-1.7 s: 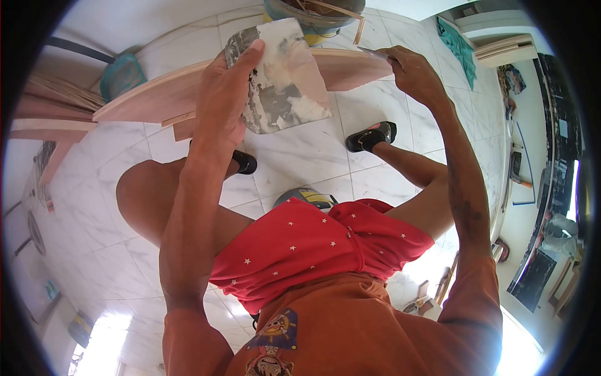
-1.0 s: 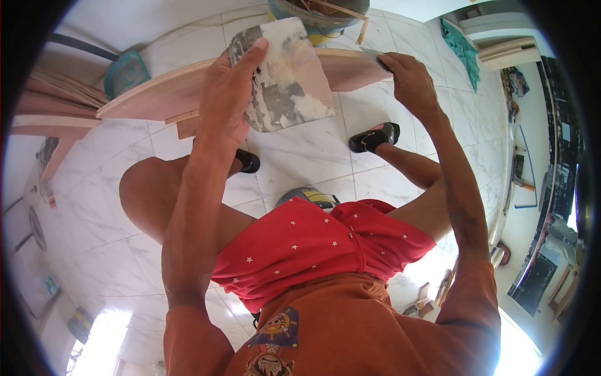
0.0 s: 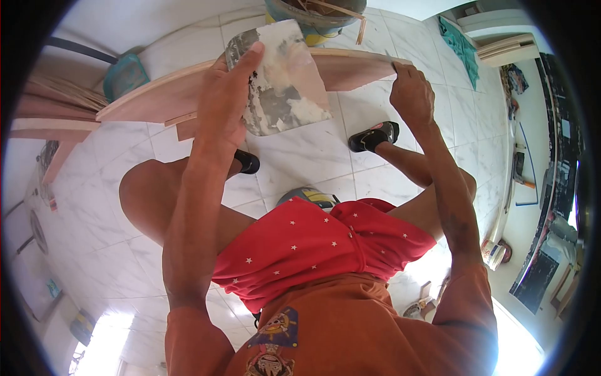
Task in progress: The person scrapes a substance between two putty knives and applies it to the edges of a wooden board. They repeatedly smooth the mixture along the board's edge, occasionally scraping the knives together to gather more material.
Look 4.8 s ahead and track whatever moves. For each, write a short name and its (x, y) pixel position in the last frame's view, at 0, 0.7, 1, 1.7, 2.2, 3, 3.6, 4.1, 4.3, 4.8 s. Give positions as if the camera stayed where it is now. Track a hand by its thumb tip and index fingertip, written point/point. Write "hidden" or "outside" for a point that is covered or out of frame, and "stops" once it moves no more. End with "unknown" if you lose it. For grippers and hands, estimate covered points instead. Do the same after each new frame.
wide putty knife smeared with filler: (278, 79) (272, 77) (268, 78) (265, 80) (265, 80) (247, 82) stops
dark steel putty knife: (399, 66) (366, 62) (364, 69) (372, 63) (384, 61) (353, 73) (352, 60) (352, 64) (354, 71) (381, 68)
left hand: (258, 43)/(265, 46) (249, 43)/(256, 45) (244, 44)/(253, 46) (242, 46)/(249, 49) (239, 48)/(246, 47) (217, 55)/(229, 53) (218, 55)/(230, 53) (221, 54)/(231, 52) stops
right hand: (399, 79)/(394, 66) (377, 72)/(364, 57) (378, 83)/(363, 65) (381, 79)/(372, 64) (391, 77)/(385, 64) (363, 88)/(348, 69) (364, 75)/(350, 57) (367, 81)/(350, 63) (371, 85)/(355, 67) (393, 85)/(383, 65)

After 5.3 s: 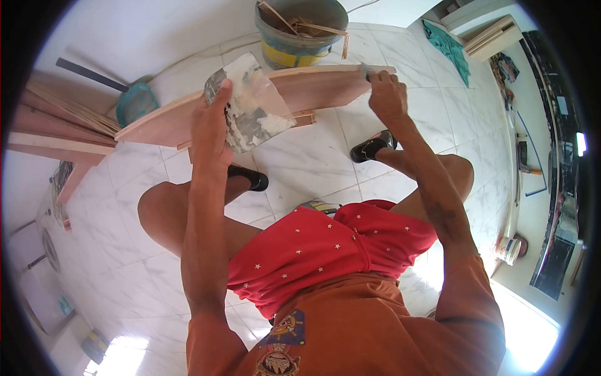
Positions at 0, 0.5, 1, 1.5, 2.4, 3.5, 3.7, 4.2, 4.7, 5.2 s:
wide putty knife smeared with filler: (249, 103) (246, 104) (152, 108) (245, 104) (395, 96) (526, 193) (523, 201) (499, 225) (503, 241) (488, 183)
dark steel putty knife: (370, 73) (335, 92) (390, 116) (332, 153) (399, 153) (510, 218) (505, 220) (477, 236) (479, 249) (475, 195)
wooden board with base strip: (253, 105) (253, 105) (253, 105) (253, 105) (253, 105) (379, 120) (401, 129) (414, 136) (414, 138) (410, 147)
left hand: (227, 80)/(235, 81) (225, 83)/(233, 84) (124, 106)/(137, 96) (225, 117)/(227, 106) (285, 120)/(251, 81) (374, 104)/(377, 97) (403, 115)/(407, 109) (423, 113)/(430, 116) (430, 121)/(434, 121) (431, 133)/(436, 136)
right hand: (374, 87)/(372, 79) (351, 106)/(339, 90) (403, 113)/(394, 105) (352, 145)/(336, 130) (417, 156)/(409, 146) (516, 229)/(517, 220) (511, 233)/(513, 225) (482, 246)/(484, 243) (487, 258)/(488, 258) (480, 202)/(478, 201)

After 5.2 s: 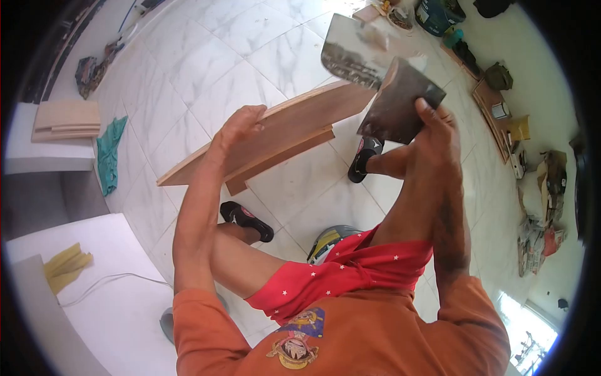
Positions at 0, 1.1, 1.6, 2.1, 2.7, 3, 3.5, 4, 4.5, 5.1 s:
wide putty knife smeared with filler: (364, 53) (255, 94) (267, 97) (265, 98) (229, 97) (227, 104) (222, 114) (225, 112) (219, 116) (217, 116)
dark steel putty knife: (401, 102) (370, 100) (311, 98) (301, 105) (334, 96) (325, 89) (322, 89) (324, 92) (325, 90) (327, 98)
left hand: (262, 128)/(261, 116) (240, 95)/(237, 86) (249, 83)/(254, 83) (245, 83)/(249, 86) (201, 87)/(208, 87) (194, 91)/(198, 88) (186, 96)/(194, 94) (188, 95)/(196, 92) (184, 99)/(193, 97) (182, 101)/(190, 99)
right hand: (421, 102)/(409, 91) (379, 117)/(365, 95) (338, 104)/(309, 91) (331, 106)/(299, 104) (351, 95)/(335, 91) (341, 91)/(326, 86) (336, 87)/(322, 84) (343, 95)/(325, 89) (343, 93)/(325, 87) (346, 101)/(327, 93)

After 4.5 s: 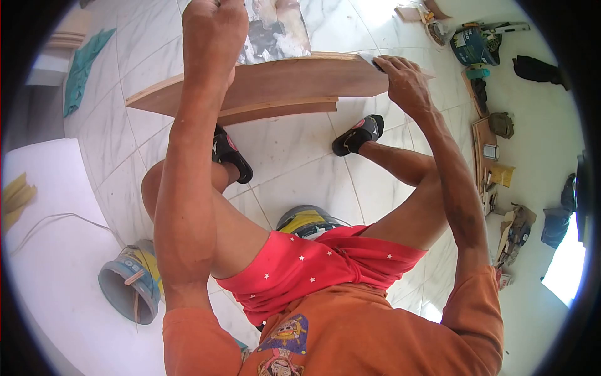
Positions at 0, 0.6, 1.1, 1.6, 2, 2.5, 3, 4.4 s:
wide putty knife smeared with filler: (269, 26) (266, 25) (269, 26) (262, 25) (259, 26) stops
dark steel putty knife: (376, 63) (377, 71) (381, 69) (366, 71) (375, 64) (363, 62) (368, 65) (369, 66)
right hand: (393, 75)/(377, 59) (395, 84)/(379, 67) (385, 84)/(379, 71) (370, 86)/(358, 68) (380, 76)/(374, 60) (378, 75)/(363, 59) (382, 77)/(370, 61) (377, 81)/(368, 66)

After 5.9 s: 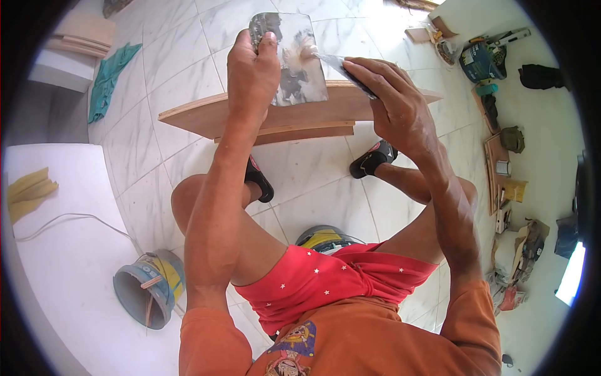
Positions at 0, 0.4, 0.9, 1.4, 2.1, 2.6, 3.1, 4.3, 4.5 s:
wide putty knife smeared with filler: (292, 58) (294, 58) (277, 53) (266, 61) (266, 63) (267, 63) (264, 64) (260, 64) (258, 64)
dark steel putty knife: (350, 74) (339, 71) (354, 84) (365, 85) (361, 89) (361, 81) (358, 84) (345, 92) (349, 98)
left hand: (269, 34)/(274, 43) (275, 34)/(277, 44) (244, 23)/(247, 27) (227, 25)/(239, 25) (226, 25)/(237, 28) (229, 23)/(241, 24) (224, 26)/(237, 24) (216, 28)/(228, 28) (214, 28)/(226, 28)
right hand: (372, 89)/(349, 67) (362, 84)/(336, 65) (378, 85)/(359, 79) (380, 91)/(365, 81) (379, 98)/(363, 86) (381, 84)/(364, 77) (378, 91)/(360, 83) (360, 103)/(344, 89) (358, 110)/(343, 96)

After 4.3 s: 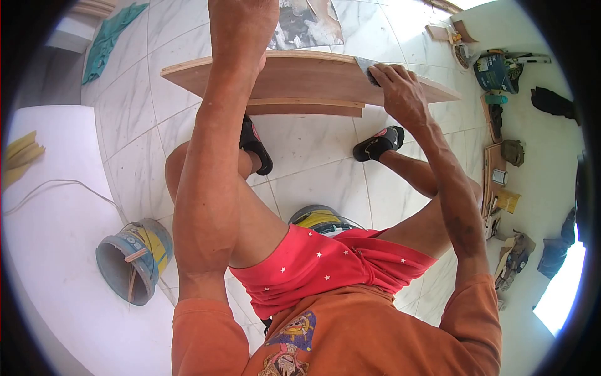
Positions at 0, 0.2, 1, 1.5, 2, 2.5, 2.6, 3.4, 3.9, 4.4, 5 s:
wide putty knife smeared with filler: (303, 19) (302, 19) (294, 20) (292, 19) (291, 11) (296, 9) (296, 9) (254, 12) (262, 17) stops
dark steel putty knife: (373, 71) (377, 78) (359, 60) (359, 72) (385, 54) (353, 10) (346, 11) (355, 54) (345, 52) (343, 54) (338, 58)
right hand: (386, 85)/(373, 68) (384, 92)/(371, 75) (375, 68)/(361, 57) (369, 87)/(356, 68) (407, 70)/(389, 51) (384, 26)/(359, 9) (378, 24)/(353, 8) (376, 54)/(357, 48) (366, 53)/(350, 46) (366, 60)/(347, 52) (358, 65)/(338, 57)

